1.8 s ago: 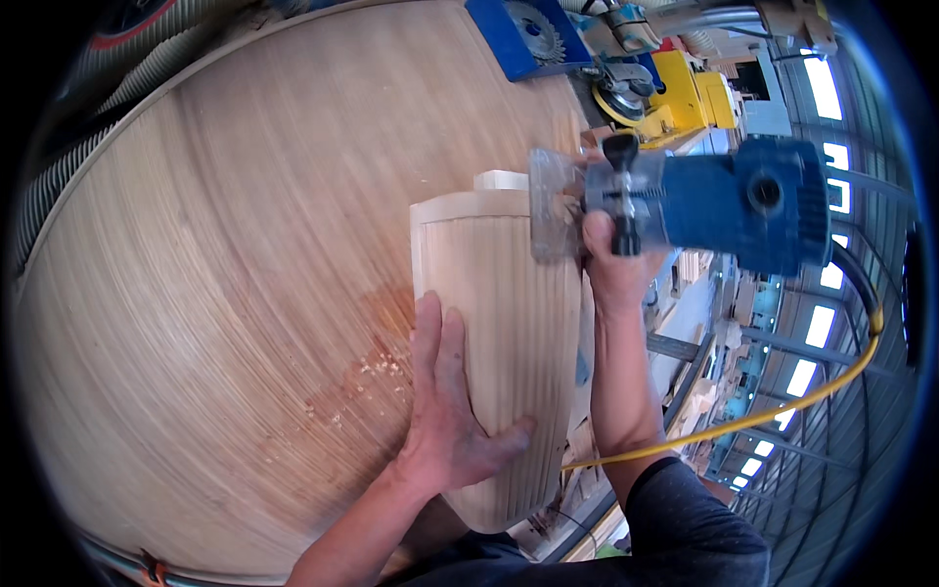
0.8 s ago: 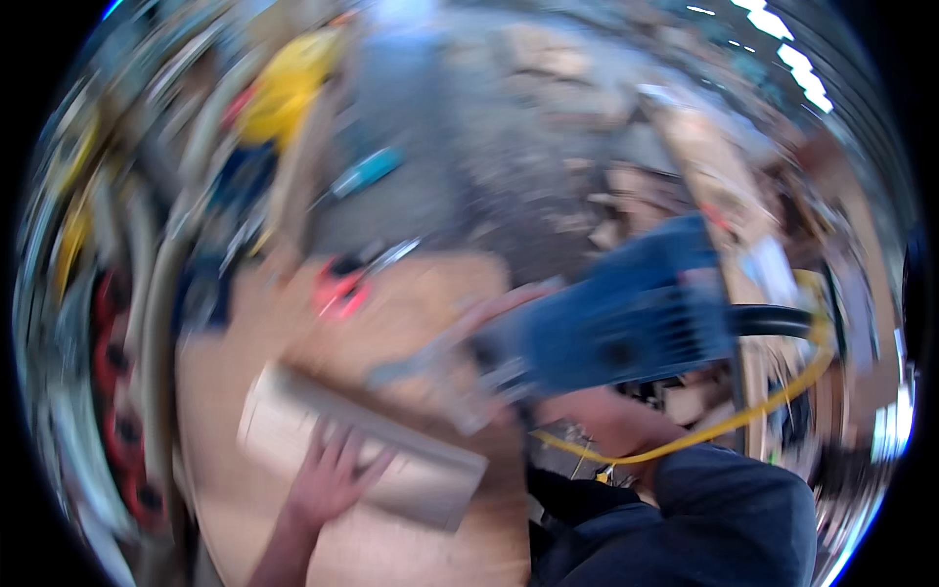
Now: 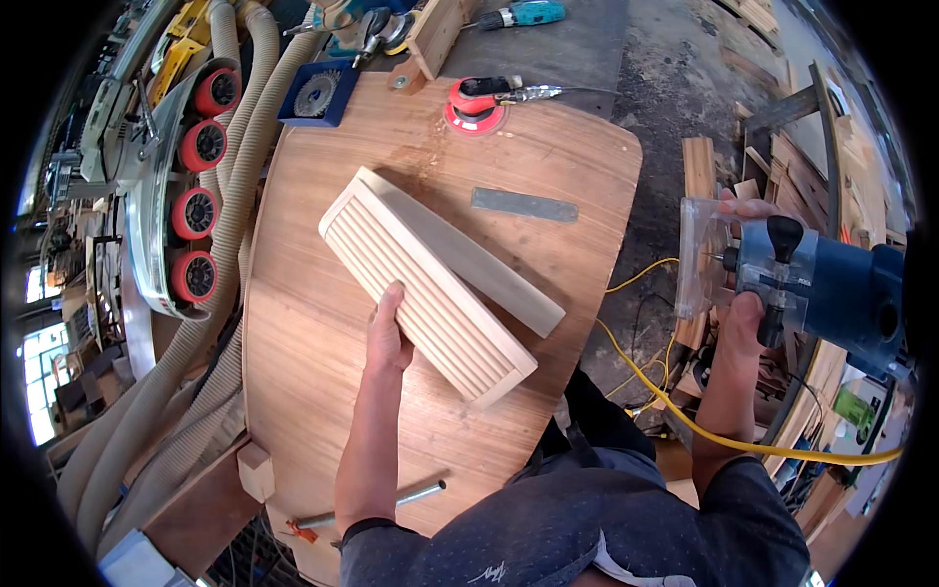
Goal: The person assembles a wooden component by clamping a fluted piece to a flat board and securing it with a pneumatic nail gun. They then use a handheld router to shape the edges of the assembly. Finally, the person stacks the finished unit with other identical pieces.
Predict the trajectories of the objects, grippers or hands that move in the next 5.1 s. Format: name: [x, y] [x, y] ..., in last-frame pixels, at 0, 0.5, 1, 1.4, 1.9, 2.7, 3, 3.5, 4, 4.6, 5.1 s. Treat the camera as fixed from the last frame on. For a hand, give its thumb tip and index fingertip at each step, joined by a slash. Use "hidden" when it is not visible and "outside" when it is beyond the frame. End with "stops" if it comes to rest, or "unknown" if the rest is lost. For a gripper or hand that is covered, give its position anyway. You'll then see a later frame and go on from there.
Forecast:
fluted wooden assembly: [425, 293] [443, 277] [439, 275] [427, 264] [421, 259] [420, 256] [419, 256] hidden hidden hidden [422, 254]
blue trim router with yellow cord: [814, 286] [796, 278] [606, 179] [391, 123] [358, 134] [360, 120] [349, 132] [351, 118] [340, 117] [344, 135] [348, 116]
left hand: [392, 282]/[409, 277] [417, 265]/[417, 272] [432, 269]/[387, 256] [437, 276]/[379, 252] [453, 279]/[374, 254] [460, 282]/[380, 253] [462, 284]/[379, 255] unknown
right hand: [741, 309]/[779, 207] [712, 304]/[750, 202] [511, 244]/[532, 155] [372, 197]/[363, 164] [354, 208]/[350, 138] [363, 187]/[369, 119] [356, 194]/[358, 127] [360, 181]/[365, 122] [353, 172]/[346, 121] [356, 190]/[353, 136] [358, 174]/[356, 124]

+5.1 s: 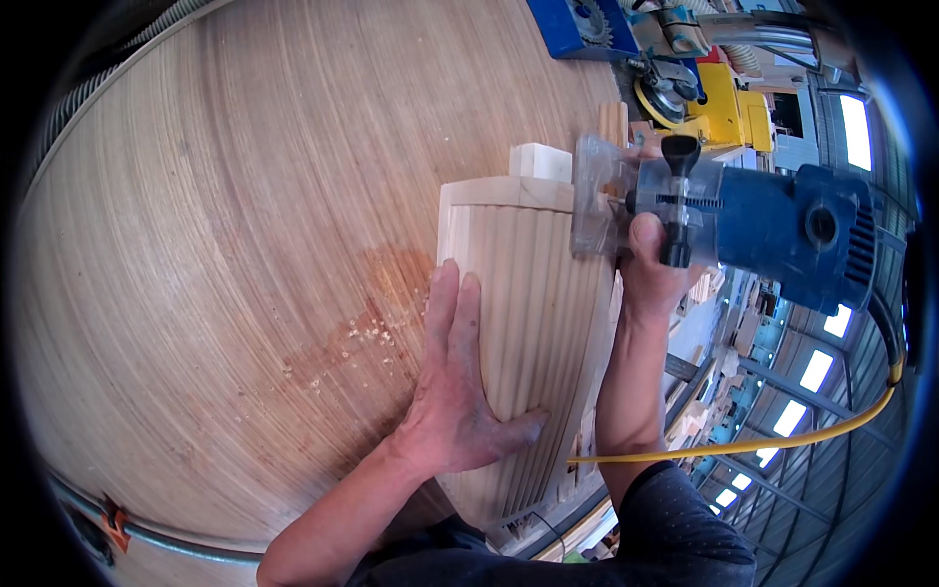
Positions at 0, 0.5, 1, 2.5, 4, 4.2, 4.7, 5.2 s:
fluted wooden assembly: [521, 345] [519, 345] [507, 351] [520, 381] [521, 397] [521, 392] [520, 383] [521, 345]
blue trim router with yellow cord: [741, 220] [737, 218] [752, 347] [656, 481] [680, 464] [682, 464] [675, 471] [633, 479]
left hand: [529, 412]/[458, 279] [529, 413]/[455, 280] [525, 390]/[448, 265] [531, 444]/[458, 350] [535, 462]/[453, 380] [530, 454]/[450, 369] [524, 444]/[450, 362] [532, 428]/[458, 335]
right hand: [626, 210]/[664, 159] [620, 202]/[662, 157] [675, 388]/[739, 306] [538, 539]/[607, 488] [549, 527]/[605, 471] [549, 527]/[610, 470] [545, 528]/[610, 471] [537, 529]/[587, 502]

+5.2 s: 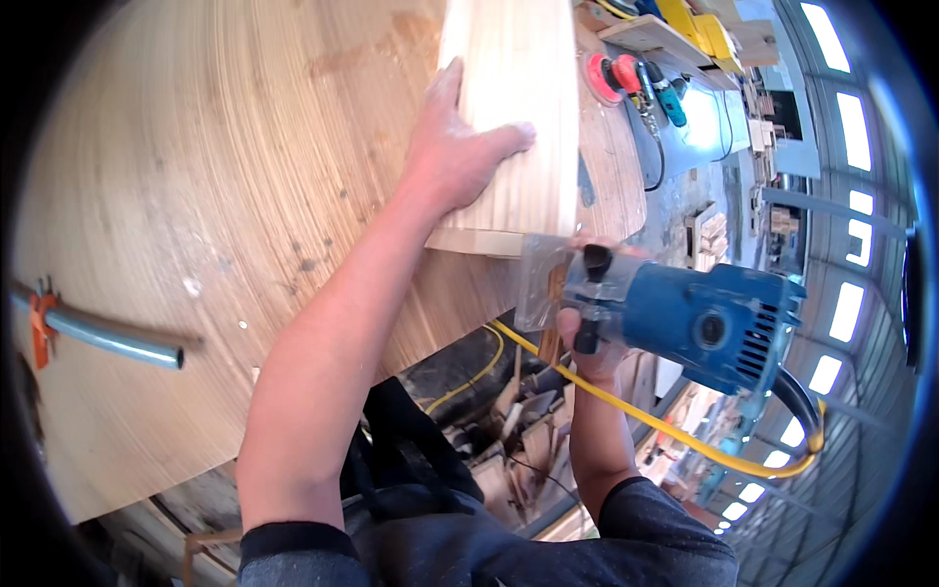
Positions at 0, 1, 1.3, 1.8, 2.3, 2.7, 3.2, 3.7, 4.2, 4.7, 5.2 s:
fluted wooden assembly: [511, 103] [481, 88] [481, 88] [481, 88] [481, 88] [481, 88] [481, 88] [481, 88] [481, 88] [481, 88] [482, 100]
blue trim router with yellow cord: [668, 311] [601, 488] [583, 468] [606, 487] [613, 497] stops
blue trim router with black cord: hidden hidden [546, 563] [546, 563] [546, 563] [529, 560] [620, 570] [745, 562] [773, 503] [743, 433] [788, 418]
left hand: [526, 135]/[452, 74] [654, 526]/[672, 506] [677, 495]/[661, 464] [521, 401]/[508, 388] [535, 431]/[527, 416] [554, 444]/[547, 429] [647, 442]/[650, 424] outside/[794, 563] [781, 532]/[813, 516] [772, 434]/[832, 369] [474, 187]/[539, 215]
right hand: [557, 306]/[617, 249] [605, 483]/[651, 468] [609, 501]/[639, 492] [603, 504]/[616, 503] [593, 535]/[602, 534] [508, 562]/[512, 567] [588, 572]/[612, 573] [708, 531]/[747, 515] [731, 431]/[755, 392] [692, 394]/[749, 363] [735, 380]/[777, 355]

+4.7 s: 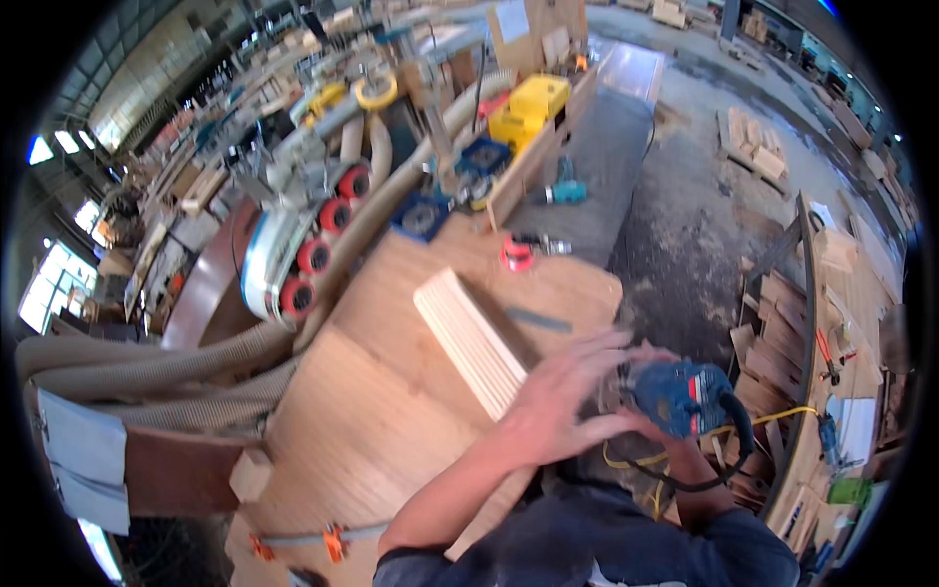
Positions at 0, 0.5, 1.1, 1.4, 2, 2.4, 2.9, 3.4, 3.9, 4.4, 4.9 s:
fluted wooden assembly: [472, 345] [477, 348] [427, 351] [446, 363] [492, 364] [496, 365] [496, 369] stops
blue trim router with black cord: [672, 396] [676, 368] [658, 311] [595, 279] [527, 216] [469, 217] [458, 213] [438, 221] stops
left hand: [609, 413]/[612, 351] [500, 389]/[533, 375] [448, 363]/[360, 348] [463, 392]/[398, 373] [494, 401]/[475, 393] [497, 406]/[475, 399] [501, 416]/[481, 396] stops
right hand: [616, 406]/[635, 361] [613, 388]/[652, 334] [590, 355]/[616, 289] [528, 336]/[549, 262] [477, 289]/[484, 232] [433, 302]/[443, 242] [434, 300]/[446, 230] [420, 306]/[435, 234] [416, 308]/[432, 235] [423, 311]/[437, 237] [414, 306]/[431, 234]

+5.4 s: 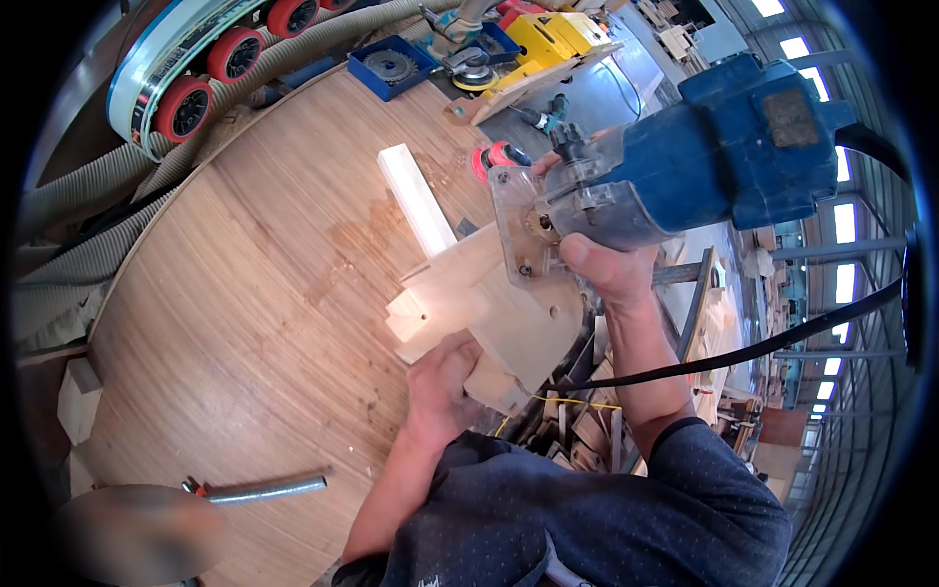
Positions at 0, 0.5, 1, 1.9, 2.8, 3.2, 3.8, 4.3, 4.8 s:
fluted wooden assembly: [493, 314] [477, 297] [465, 275] [458, 264] [457, 261] [434, 261] [352, 249] [351, 283] [333, 300]
blue trim router with black cord: [687, 164] [692, 208] [692, 230] [698, 298] [720, 342] [781, 398] [747, 399] [754, 310] [642, 127]
left hand: [490, 380]/[483, 344] [490, 362]/[474, 343] [490, 342]/[471, 337] [500, 336]/[503, 319] [509, 339]/[488, 307] [481, 381]/[490, 356] [391, 240]/[391, 221] [313, 293]/[300, 272] [303, 243]/[312, 237]
right hand: [562, 245]/[589, 143] [577, 281]/[598, 200] [585, 295]/[605, 232] [574, 367]/[605, 290] [598, 405]/[646, 324] [720, 409]/[755, 342] [703, 405]/[724, 356] [679, 336]/[705, 256] [432, 259]/[452, 131]

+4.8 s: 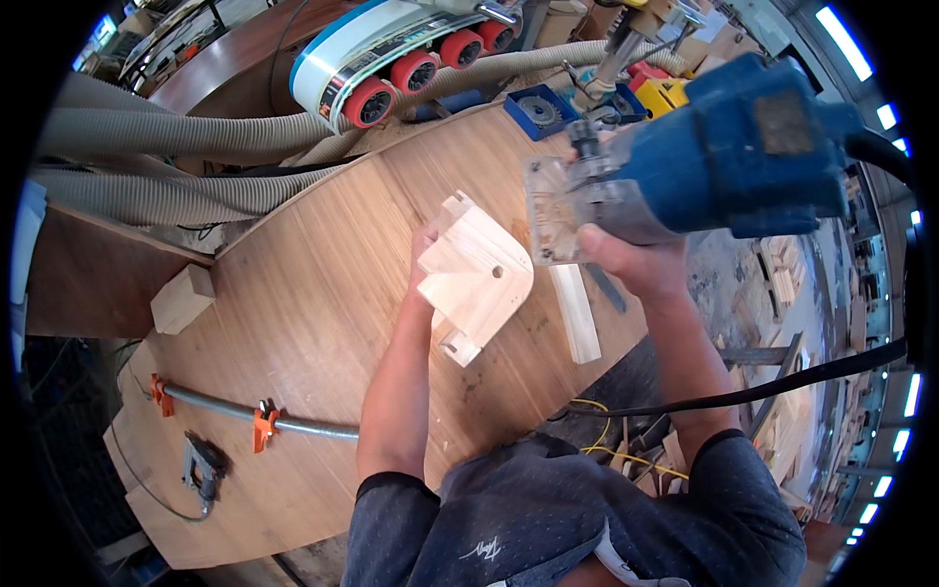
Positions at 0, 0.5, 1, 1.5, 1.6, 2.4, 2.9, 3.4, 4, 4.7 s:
fluted wooden assembly: [474, 279] [489, 297] [500, 299] [503, 301] [504, 302] [500, 304] [496, 292] [495, 286] [491, 284] [486, 281]
blue trim router with black cord: [697, 167] [580, 109] [558, 86] [556, 87] [553, 83] [597, 135] [628, 165] [646, 178] [663, 213] [681, 255]
left hand: [457, 232]/[465, 229] [481, 238]/[480, 229] [491, 241]/[482, 238] [496, 243]/[478, 245] [497, 244]/[477, 245] [495, 244]/[481, 244] [485, 239]/[472, 241] [469, 243]/[451, 249] [462, 257]/[431, 266] [466, 258]/[431, 265]
right hand: [574, 231]/[593, 161] [488, 210]/[499, 131] [479, 197]/[498, 118] [481, 193]/[493, 125] [481, 192]/[492, 121] [501, 239]/[528, 135] [522, 263]/[550, 160] [544, 271]/[553, 209] [549, 298]/[565, 244] [556, 337]/[577, 279]

